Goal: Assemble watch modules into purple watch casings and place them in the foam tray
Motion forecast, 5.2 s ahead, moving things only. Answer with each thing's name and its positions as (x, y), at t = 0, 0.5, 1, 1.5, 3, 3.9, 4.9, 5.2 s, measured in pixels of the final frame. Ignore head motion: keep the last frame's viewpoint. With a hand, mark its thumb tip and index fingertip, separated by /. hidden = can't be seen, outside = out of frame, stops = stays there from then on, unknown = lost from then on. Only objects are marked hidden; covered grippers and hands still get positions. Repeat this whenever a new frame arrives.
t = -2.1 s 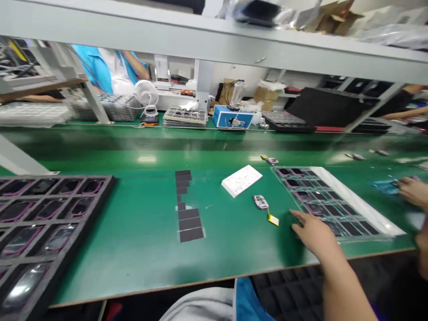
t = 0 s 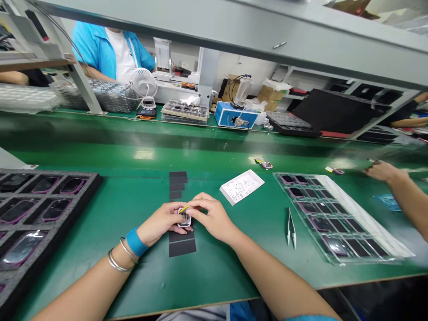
purple watch casing with module and yellow battery: (184, 219) (183, 217) (166, 198) (169, 200) (175, 213) (175, 213) (180, 210) (178, 200)
left hand: (189, 220)/(194, 208) (191, 212)/(195, 209) (168, 195)/(171, 189) (170, 195)/(173, 190) (181, 208)/(184, 203) (182, 207)/(184, 202) (180, 208)/(187, 198) (180, 203)/(183, 190)
right hand: (188, 210)/(183, 208) (186, 206)/(182, 204) (182, 210)/(179, 212) (178, 208)/(177, 211) (181, 208)/(185, 206) (178, 214)/(181, 209) (181, 205)/(178, 211) (181, 207)/(177, 204)

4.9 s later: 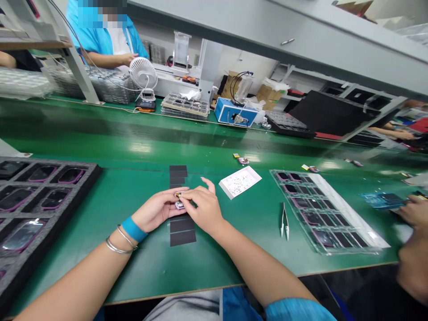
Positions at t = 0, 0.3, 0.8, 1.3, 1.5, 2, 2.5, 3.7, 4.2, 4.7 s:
purple watch casing with module and yellow battery: (179, 202) (178, 193) (178, 194) outside outside outside outside outside hidden hidden
purple watch casing with module and yellow battery: (243, 160) (243, 160) (243, 160) (243, 160) (243, 160) (243, 160) (243, 160) (233, 160) (235, 154) (195, 183)
left hand: (182, 199)/(188, 190) (182, 194)/(185, 182) (187, 197)/(188, 187) outside outside outside outside outside outside unknown
right hand: (183, 196)/(180, 202) (182, 198)/(179, 195) (179, 201)/(180, 183) (179, 195)/(182, 185) (178, 195)/(181, 188) (181, 193)/(183, 189) (184, 189)/(184, 186) (224, 155)/(225, 158) (225, 152)/(229, 145) (196, 193)/(193, 177)

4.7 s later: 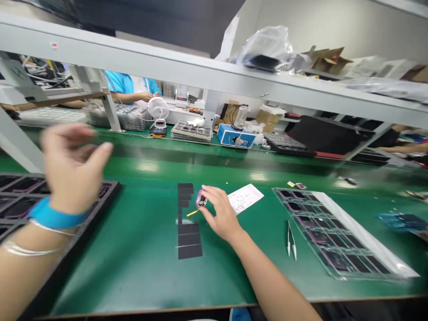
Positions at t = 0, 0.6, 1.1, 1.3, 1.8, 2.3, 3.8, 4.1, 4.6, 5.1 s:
purple watch casing with module and yellow battery: (201, 200) (189, 212) (188, 210) (187, 211) (188, 210) (188, 209) (191, 214) (184, 205) (191, 217) (183, 213)
right hand: (203, 207)/(201, 191) (195, 218)/(190, 200) (195, 214)/(193, 213) (194, 214)/(194, 214) (193, 215)/(194, 213) (199, 210)/(200, 211) (199, 210)/(198, 205) (189, 225)/(189, 211) (201, 210)/(199, 202) (194, 205)/(189, 197)

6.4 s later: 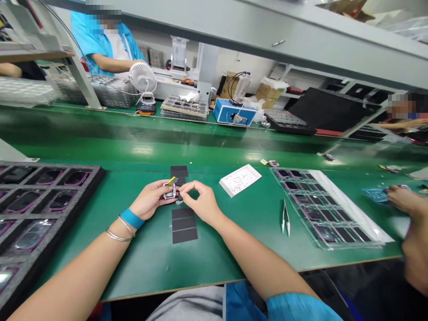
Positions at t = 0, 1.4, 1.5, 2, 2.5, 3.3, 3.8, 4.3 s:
purple watch casing with module and yellow battery: (170, 191) (173, 196) (174, 196) (173, 194) (172, 190) (33, 193) outside outside
left hand: (175, 188)/(177, 183) (178, 191)/(181, 185) (178, 193)/(182, 186) (174, 192)/(181, 185) (179, 190)/(180, 183) (38, 190)/(58, 173) outside outside
right hand: (182, 192)/(183, 195) (178, 191)/(180, 180) (181, 187)/(180, 185) (179, 194)/(176, 197) (176, 194)/(175, 180) (174, 198)/(173, 186) unknown

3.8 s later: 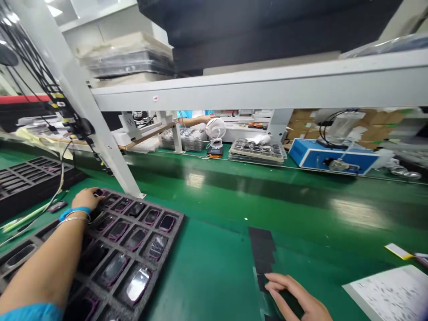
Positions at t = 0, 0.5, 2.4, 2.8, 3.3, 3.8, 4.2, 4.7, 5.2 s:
purple watch casing with module and yellow battery: (98, 193) (82, 210) hidden (286, 313) (277, 308) (276, 305) (274, 303) stops
left hand: (110, 192)/(105, 194) (87, 210)/(81, 212) unknown

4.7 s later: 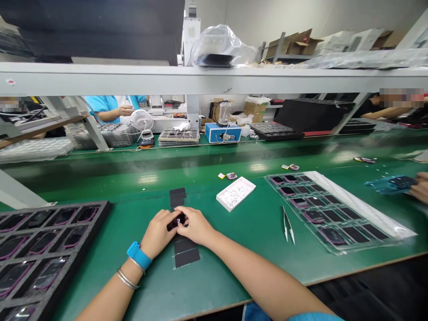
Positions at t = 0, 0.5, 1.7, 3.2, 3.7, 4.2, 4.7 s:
right hand: (180, 224)/(172, 212) (180, 224)/(173, 208) (177, 215)/(178, 218) (182, 211)/(179, 214) (188, 207)/(182, 205) (224, 184)/(217, 180) (235, 190)/(230, 190)

